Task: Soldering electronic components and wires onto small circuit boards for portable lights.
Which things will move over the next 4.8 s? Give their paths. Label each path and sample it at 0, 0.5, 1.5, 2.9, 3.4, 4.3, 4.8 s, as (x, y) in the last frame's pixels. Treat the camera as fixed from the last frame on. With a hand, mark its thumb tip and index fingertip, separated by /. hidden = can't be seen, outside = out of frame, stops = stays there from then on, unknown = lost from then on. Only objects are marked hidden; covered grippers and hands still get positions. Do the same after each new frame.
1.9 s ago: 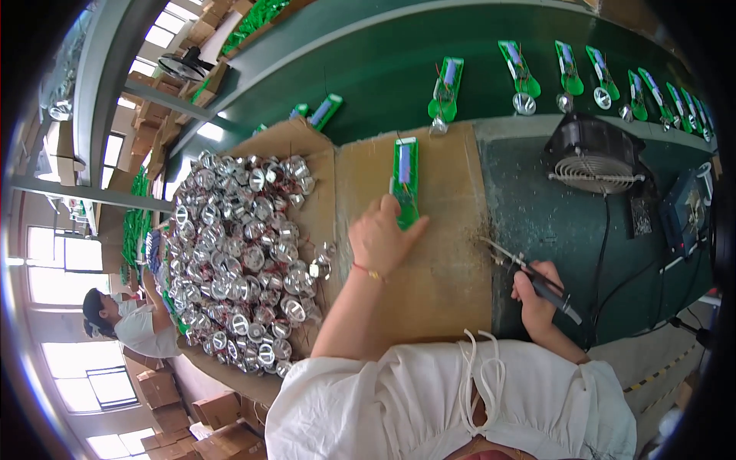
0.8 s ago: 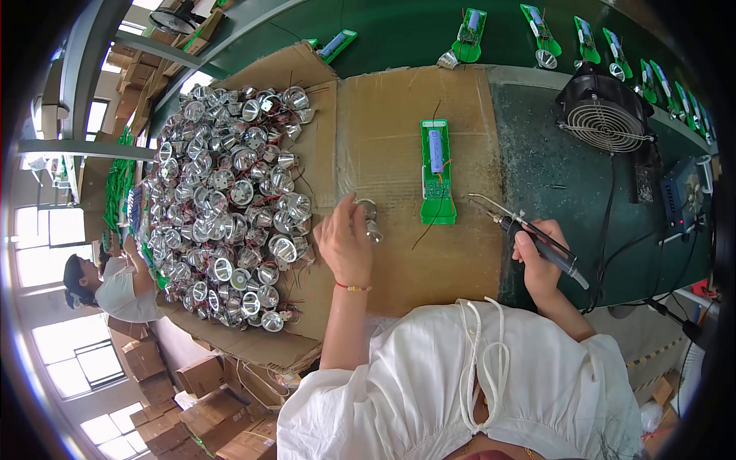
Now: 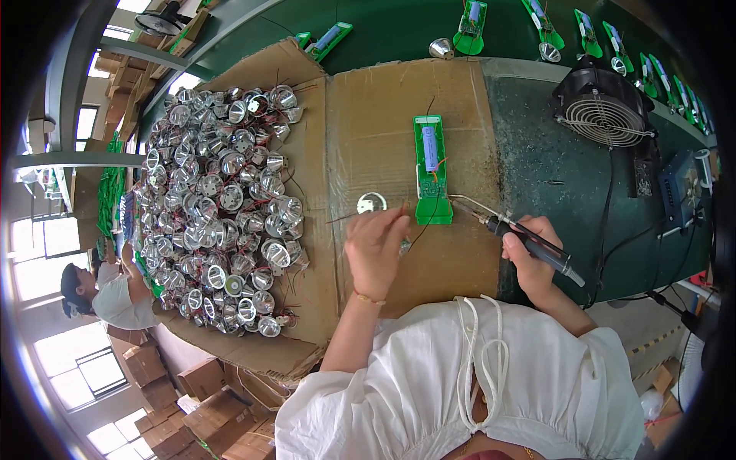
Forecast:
soldering iron: (531, 243) (518, 232) (525, 235) (553, 231) (547, 228) (552, 231) (543, 251)
green light housing with battery: (431, 168) (431, 168) (431, 168) (433, 159) (433, 26) (461, 34) (461, 34)
silver LED reflector with wires: (404, 245) (410, 245) (424, 245) hidden (419, 64) (431, 55) (431, 55)
silver LED reflector with wires: (371, 206) (371, 206) (371, 206) (371, 206) (371, 206) (371, 206) (389, 249)
left hand: (401, 219)/(400, 213) (420, 201)/(416, 207) (426, 207)/(421, 210) (439, 189)/(415, 199) (428, 34)/(395, 35) (397, 210)/(359, 188) (395, 221)/(390, 214)
right hand: (507, 233)/(516, 228) (490, 221)/(499, 219) (498, 222)/(506, 220) (531, 212)/(534, 210) (522, 215)/(531, 215) (533, 213)/(536, 213) (521, 237)/(527, 235)

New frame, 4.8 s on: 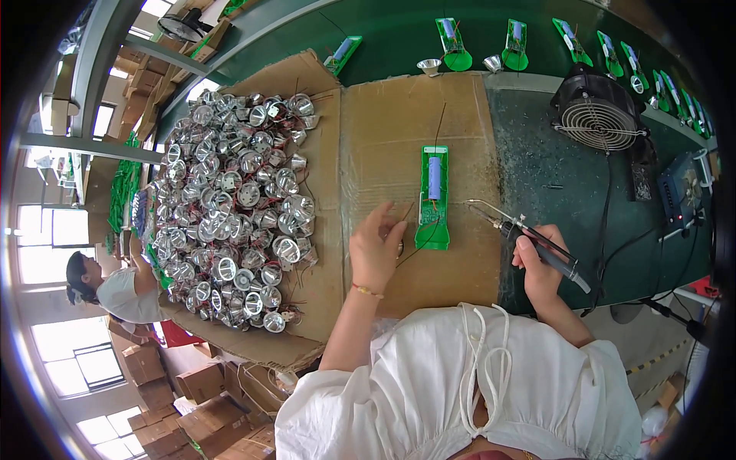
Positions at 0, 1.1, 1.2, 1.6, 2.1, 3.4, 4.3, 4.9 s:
soldering iron: (543, 251) (522, 251) (523, 251) (522, 255) (520, 257) (544, 239) (547, 238) (532, 247)
green light housing with battery: (342, 55) (342, 55) (342, 55) (342, 55) (342, 55) (371, 43) (433, 182) (433, 182)
silver LED reflector with wires: (396, 247) (417, 262) (417, 261) hidden hidden (431, 62) stops
left hand: (402, 223)/(397, 216) (424, 229)/(419, 235) (424, 229)/(419, 235) (424, 230)/(422, 226) (434, 229)/(430, 230) (374, 63)/(353, 40) (288, 118)/(281, 124) (406, 232)/(407, 226)
right hand: (521, 237)/(527, 236) (497, 240)/(505, 238) (500, 239)/(506, 237) (500, 245)/(507, 243) (496, 248)/(505, 246) (522, 228)/(530, 229) (524, 222)/(530, 221) (506, 237)/(514, 236)

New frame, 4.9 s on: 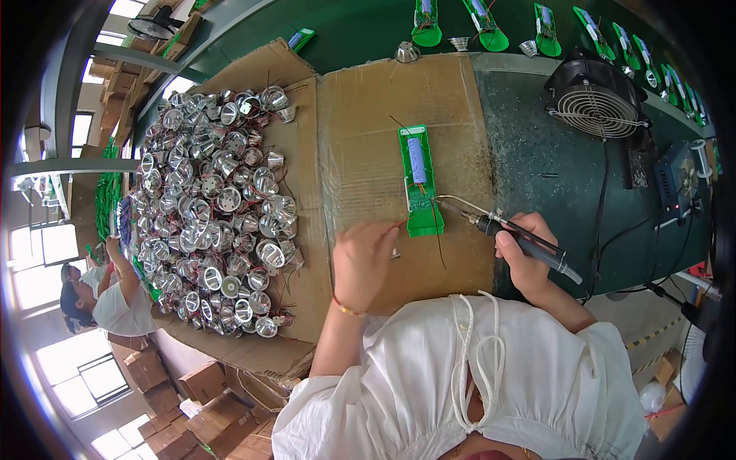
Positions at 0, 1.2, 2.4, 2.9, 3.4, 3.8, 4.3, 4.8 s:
soldering iron: (527, 242) (514, 231) (518, 239) (528, 235) (540, 224) (533, 233) (538, 224) (539, 221)
green light housing with battery: (420, 181) (420, 181) (420, 181) (420, 181) (419, 83) (422, 10) stops
green light housing with battery: (299, 41) (299, 41) (299, 41) (299, 41) (299, 41) (329, 30) (417, 156) (427, 191)
silver LED reflector with wires: (393, 252) (410, 246) (404, 235) (403, 235) (422, 141) (421, 38) stops
left hand: (394, 229)/(394, 222) (409, 217)/(405, 220) (420, 220)/(417, 223) (419, 220)/(415, 223) (402, 119)/(397, 124) (327, 42)/(314, 28) (425, 158)/(391, 115) (268, 104)/(270, 113)
right hand: (499, 231)/(507, 229) (484, 223)/(493, 222) (491, 230)/(498, 229) (505, 223)/(512, 220) (516, 210)/(523, 212) (506, 221)/(517, 218) (513, 211)/(521, 210) (512, 204)/(519, 204)

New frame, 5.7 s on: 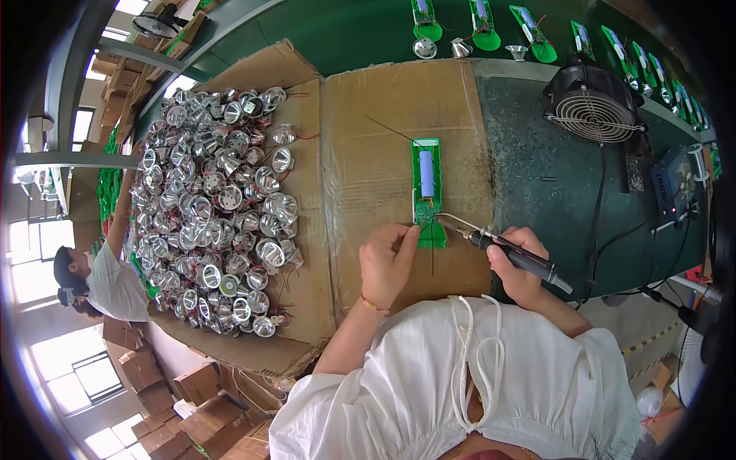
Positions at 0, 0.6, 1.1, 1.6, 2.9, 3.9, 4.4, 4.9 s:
soldering iron: (517, 256) (524, 253) (525, 252) (518, 249) (534, 225) (533, 223) stops
green light housing with battery: (428, 192) (428, 192) (428, 192) (428, 192) (450, 149) outside stops
silver LED reflector with wires: hidden hidden (375, 237) hidden (493, 250) (445, 2) stops
left hand: (414, 226)/(409, 230) (417, 226)/(411, 234) (419, 235)/(407, 227) (419, 232)/(415, 233) (417, 191)/(412, 196) (364, 72)/(357, 65) (348, 73)/(350, 69) (346, 78)/(352, 80)
right hand: (490, 247)/(500, 243) (497, 243)/(506, 241) (499, 242)/(509, 239) (492, 241)/(500, 239) (514, 209)/(519, 213) (510, 204)/(514, 203) stops

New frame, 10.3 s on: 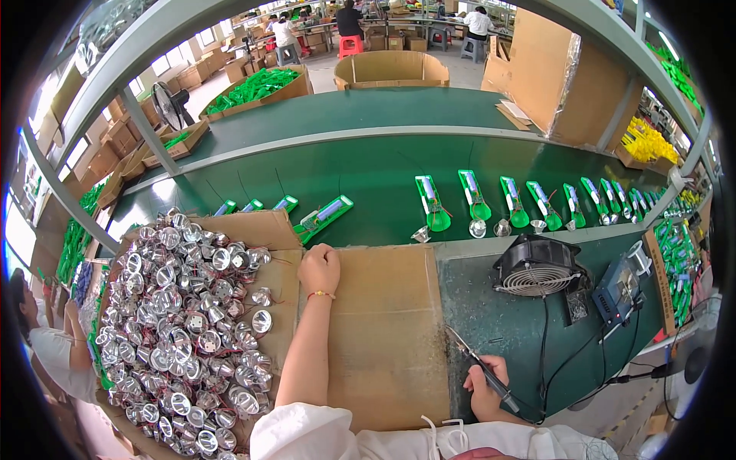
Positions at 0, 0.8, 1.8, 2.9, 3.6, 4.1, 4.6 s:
soldering iron: (491, 377) (487, 378) (489, 367) (490, 365) (502, 397) (487, 418) (474, 409)
green light housing with battery: (322, 217) (333, 214) (399, 372) stops
silver LED reflector with wires: hidden hidden hidden hidden (309, 398) (374, 426) hidden
left hand: (328, 249)/(332, 253) (349, 236)/(338, 212) (318, 436)/(267, 428) (211, 359)/(188, 366) (299, 413)/(292, 395) (376, 409)/(371, 407) (390, 397)/(385, 402)
right hand: (473, 367)/(479, 360) (470, 367)/(476, 360) (473, 357)/(472, 351) (470, 355)/(467, 349) (485, 387)/(485, 379) (463, 416)/(466, 406) (453, 407)/(459, 404)

